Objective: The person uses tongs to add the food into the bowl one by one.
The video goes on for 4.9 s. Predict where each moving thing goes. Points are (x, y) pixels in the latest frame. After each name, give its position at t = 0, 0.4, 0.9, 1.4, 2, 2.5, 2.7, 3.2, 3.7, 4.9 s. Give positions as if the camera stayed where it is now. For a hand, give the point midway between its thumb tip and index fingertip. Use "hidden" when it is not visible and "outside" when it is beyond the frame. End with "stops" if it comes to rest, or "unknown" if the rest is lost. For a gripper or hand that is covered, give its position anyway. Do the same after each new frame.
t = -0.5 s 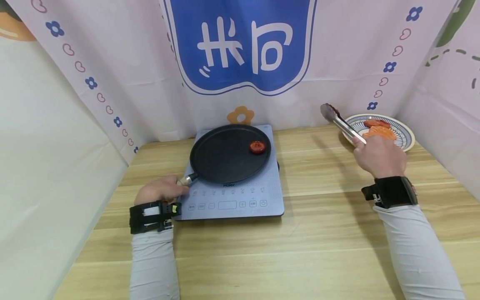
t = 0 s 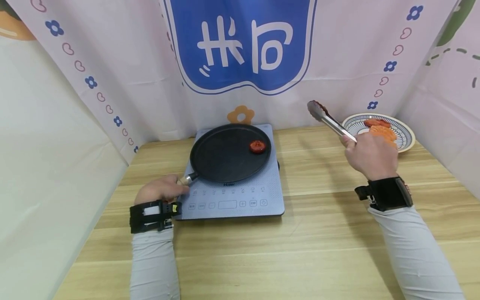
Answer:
metal tongs: (335, 126) (328, 126) (322, 128) (313, 132) (303, 137) (296, 143) (292, 145) (281, 155) (275, 165) (271, 169)
reddish-brown chicken wing: (321, 108) (313, 109) (306, 111) (297, 116) (284, 121) (275, 128) (271, 130) (259, 144) (252, 155) (247, 160)
right hand: (343, 145) (337, 147) (331, 148) (323, 152) (314, 156) (307, 161) (304, 163) (294, 171) (287, 178) (282, 181)

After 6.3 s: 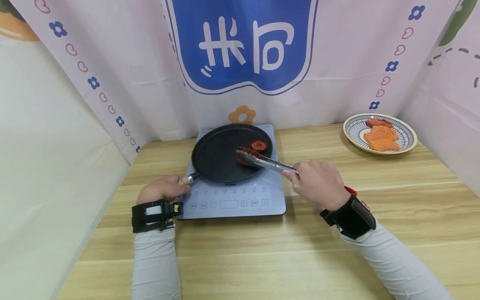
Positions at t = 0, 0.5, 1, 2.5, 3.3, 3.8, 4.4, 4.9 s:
metal tongs: (275, 165) (279, 160) (279, 160) (285, 152) (298, 143) (304, 138) (316, 135) (325, 132)
right hand: (285, 179) (290, 175) (290, 174) (296, 169) (306, 160) (313, 157) (320, 153) (328, 151)

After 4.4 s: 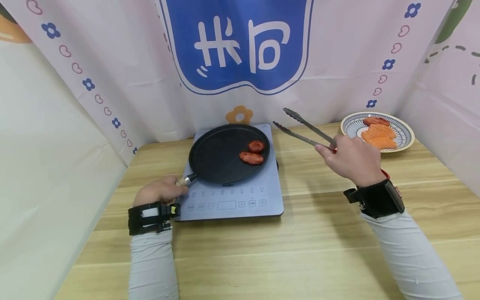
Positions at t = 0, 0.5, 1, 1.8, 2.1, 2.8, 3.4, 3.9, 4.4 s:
metal tongs: (313, 135) (322, 132) (333, 128) (343, 129) (348, 129) (359, 131) (367, 135) (376, 137) (388, 135)
right hand: (318, 153) (326, 150) (338, 146) (347, 146) (350, 147) (363, 146) (370, 150) (380, 151) (392, 151)

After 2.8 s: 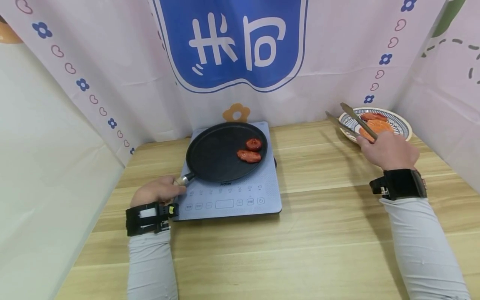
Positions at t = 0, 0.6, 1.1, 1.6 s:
metal tongs: (356, 127) (365, 131) (373, 133) (385, 130)
right hand: (361, 142) (368, 147) (378, 147) (390, 147)

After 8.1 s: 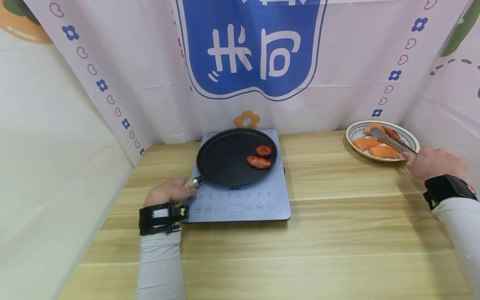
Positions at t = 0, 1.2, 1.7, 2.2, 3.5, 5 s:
metal tongs: (395, 143) (394, 142) (394, 140) (392, 140) (379, 146) (362, 150)
orange shrimp: (377, 128) (375, 126) (375, 123) (374, 122) (359, 127) (337, 130)
right hand: (410, 160) (409, 159) (408, 158) (408, 160) (392, 167) (373, 169)

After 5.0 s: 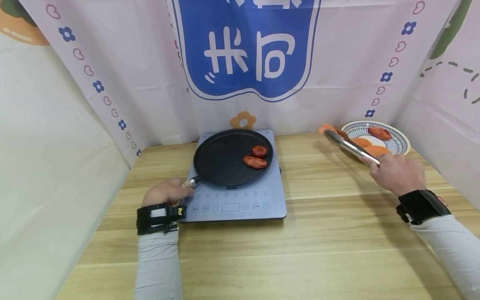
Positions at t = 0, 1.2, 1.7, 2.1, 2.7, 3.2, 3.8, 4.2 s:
metal tongs: (355, 149) (335, 150) (328, 151) (322, 151) (314, 149) (304, 147) (292, 145) (284, 143)
orange shrimp: (331, 130) (313, 132) (304, 132) (298, 133) (288, 131) (280, 130) (268, 128) (260, 128)
right hand: (366, 168) (348, 168) (342, 169) (336, 168) (326, 165) (316, 163) (305, 159) (297, 156)

